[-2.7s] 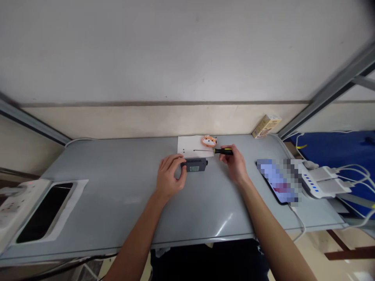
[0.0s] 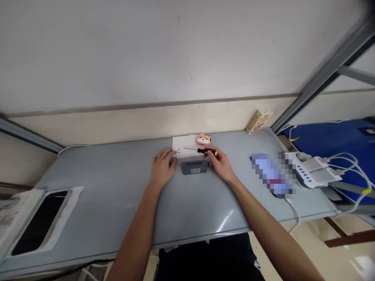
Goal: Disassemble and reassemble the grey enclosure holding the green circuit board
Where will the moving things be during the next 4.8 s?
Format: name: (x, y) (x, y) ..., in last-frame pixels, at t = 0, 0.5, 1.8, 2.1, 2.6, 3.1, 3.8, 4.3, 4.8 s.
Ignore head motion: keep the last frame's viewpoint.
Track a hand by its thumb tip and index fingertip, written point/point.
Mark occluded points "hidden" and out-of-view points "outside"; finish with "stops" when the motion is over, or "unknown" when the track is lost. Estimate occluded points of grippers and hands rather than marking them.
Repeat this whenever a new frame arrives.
black and yellow screwdriver: (203, 151) (203, 151) (197, 154) (201, 151) (208, 145) (210, 145) (215, 148) (207, 154) (206, 154)
left hand: (175, 158)/(177, 153) (174, 158)/(177, 154) (184, 170)/(185, 162) (184, 163)/(184, 157) (185, 161)/(186, 160) (190, 178)/(190, 162) (182, 158)/(184, 165) (174, 156)/(179, 158) (182, 163)/(185, 159)
right hand: (208, 151)/(204, 148) (212, 149)/(206, 148) (206, 153)/(199, 151) (209, 150)/(203, 149) (222, 144)/(213, 144) (224, 143)/(215, 143) (229, 141)/(220, 145) (219, 146)/(210, 150) (218, 146)/(210, 150)

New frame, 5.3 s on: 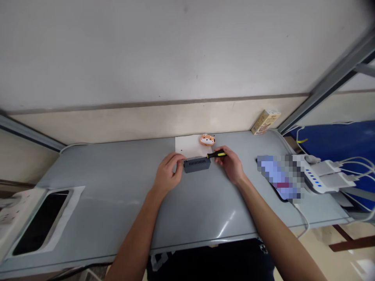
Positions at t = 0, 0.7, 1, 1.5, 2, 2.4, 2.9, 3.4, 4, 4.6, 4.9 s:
black and yellow screwdriver: (212, 155) (211, 156) (211, 156) (212, 156) (214, 156) (212, 156) (211, 157) (215, 152) (208, 150) (202, 152) (200, 153)
left hand: (180, 162)/(187, 160) (179, 162)/(186, 161) (180, 163)/(187, 162) (181, 163)/(187, 162) (181, 163)/(187, 163) (180, 162)/(186, 161) (180, 163)/(188, 163) (180, 164)/(188, 162) (184, 164)/(189, 161) (176, 159)/(182, 154) (187, 164)/(192, 158)
right hand: (225, 147)/(215, 151) (224, 148)/(214, 151) (224, 148)/(214, 151) (224, 148)/(215, 152) (227, 147)/(218, 151) (226, 147)/(216, 151) (224, 148)/(215, 152) (229, 145)/(219, 148) (214, 151)/(210, 147) (212, 153)/(206, 149) (209, 154)/(203, 151)

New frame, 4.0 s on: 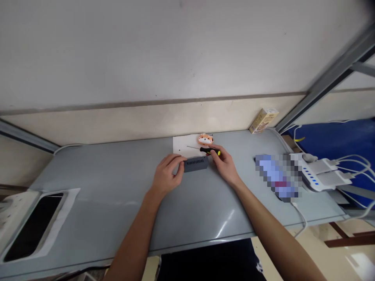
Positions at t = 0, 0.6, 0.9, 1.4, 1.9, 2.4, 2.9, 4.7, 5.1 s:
black and yellow screwdriver: (206, 150) (200, 152) (198, 153) (217, 147) (225, 152) (225, 152) (225, 153) hidden hidden
small black screw: (179, 150) (179, 150) (179, 151) (193, 146) (200, 158) hidden hidden hidden hidden
left hand: (182, 164)/(187, 161) (174, 159)/(179, 155) (185, 164)/(190, 158) (189, 169)/(197, 163) (193, 168)/(198, 163) (195, 168)/(201, 163) (194, 168)/(202, 161) (170, 158)/(173, 155) (185, 167)/(188, 160)
right hand: (212, 150)/(208, 147) (210, 152)/(204, 149) (207, 154)/(201, 151) (231, 144)/(223, 143) (237, 144)/(232, 147) stops

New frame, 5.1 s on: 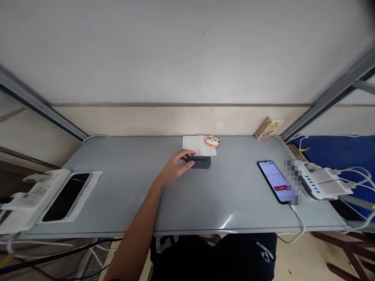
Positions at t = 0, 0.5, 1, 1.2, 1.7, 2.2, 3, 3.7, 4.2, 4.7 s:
black and yellow screwdriver: hidden hidden (248, 210) (228, 184) (231, 182) (230, 183) (212, 185) (222, 180) (223, 180) (224, 182)
left hand: (193, 161)/(196, 155) (194, 160)/(195, 155) (193, 159)/(196, 158) (193, 159)/(196, 158) (191, 158)/(195, 158) (188, 157)/(193, 157) (192, 159)/(197, 160) (200, 173)/(201, 172) (193, 154)/(194, 154) (186, 152)/(187, 149)

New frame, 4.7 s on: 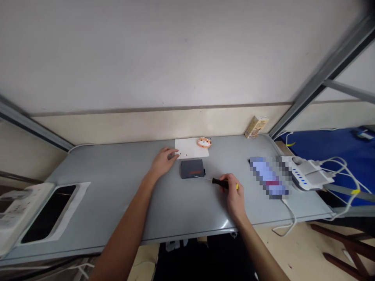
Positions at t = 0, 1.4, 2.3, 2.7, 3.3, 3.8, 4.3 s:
black and yellow screwdriver: (217, 182) (207, 165) (214, 158) (218, 154) (225, 160) (219, 166) (216, 165)
grey enclosure body: (192, 169) (187, 174) (187, 174) (187, 174) (188, 174) (197, 174) (195, 169)
left hand: (179, 155)/(180, 152) (188, 165)/(190, 164) (195, 173)/(196, 175) (184, 152)/(184, 153) (189, 177)/(187, 161) (193, 184)/(193, 161) (195, 184)/(194, 159)
right hand: (229, 176)/(220, 182) (204, 152)/(206, 166) (217, 143)/(215, 156) (224, 140)/(220, 150) (226, 143)/(226, 156) (212, 153)/(218, 165) (212, 154)/(216, 168)

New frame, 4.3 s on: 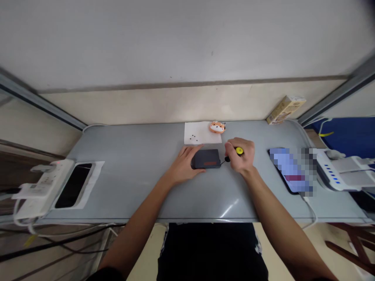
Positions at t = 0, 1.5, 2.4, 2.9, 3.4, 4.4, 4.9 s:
black and yellow screwdriver: (230, 157) (231, 150) (240, 149) (215, 159) (209, 157) (239, 141) (231, 143)
grey enclosure body: (206, 158) (196, 158) stops
grey enclosure cover with orange lettering: hidden (224, 157) (235, 157) (235, 157) (235, 157) (232, 156) (223, 155)
green circuit board: hidden (202, 157) (208, 168) (204, 183) stops
left hand: (204, 172)/(204, 147) (196, 164)/(197, 149) (215, 175)/(217, 159) (207, 190)/(207, 173) (185, 166)/(184, 156) (211, 137)/(210, 136) (187, 153)/(191, 152)
right hand: (227, 144)/(231, 160) (238, 135)/(232, 150) (260, 134)/(244, 148) (218, 145)/(214, 159) (215, 146)/(209, 157) (252, 131)/(242, 137) (244, 134)/(235, 140)

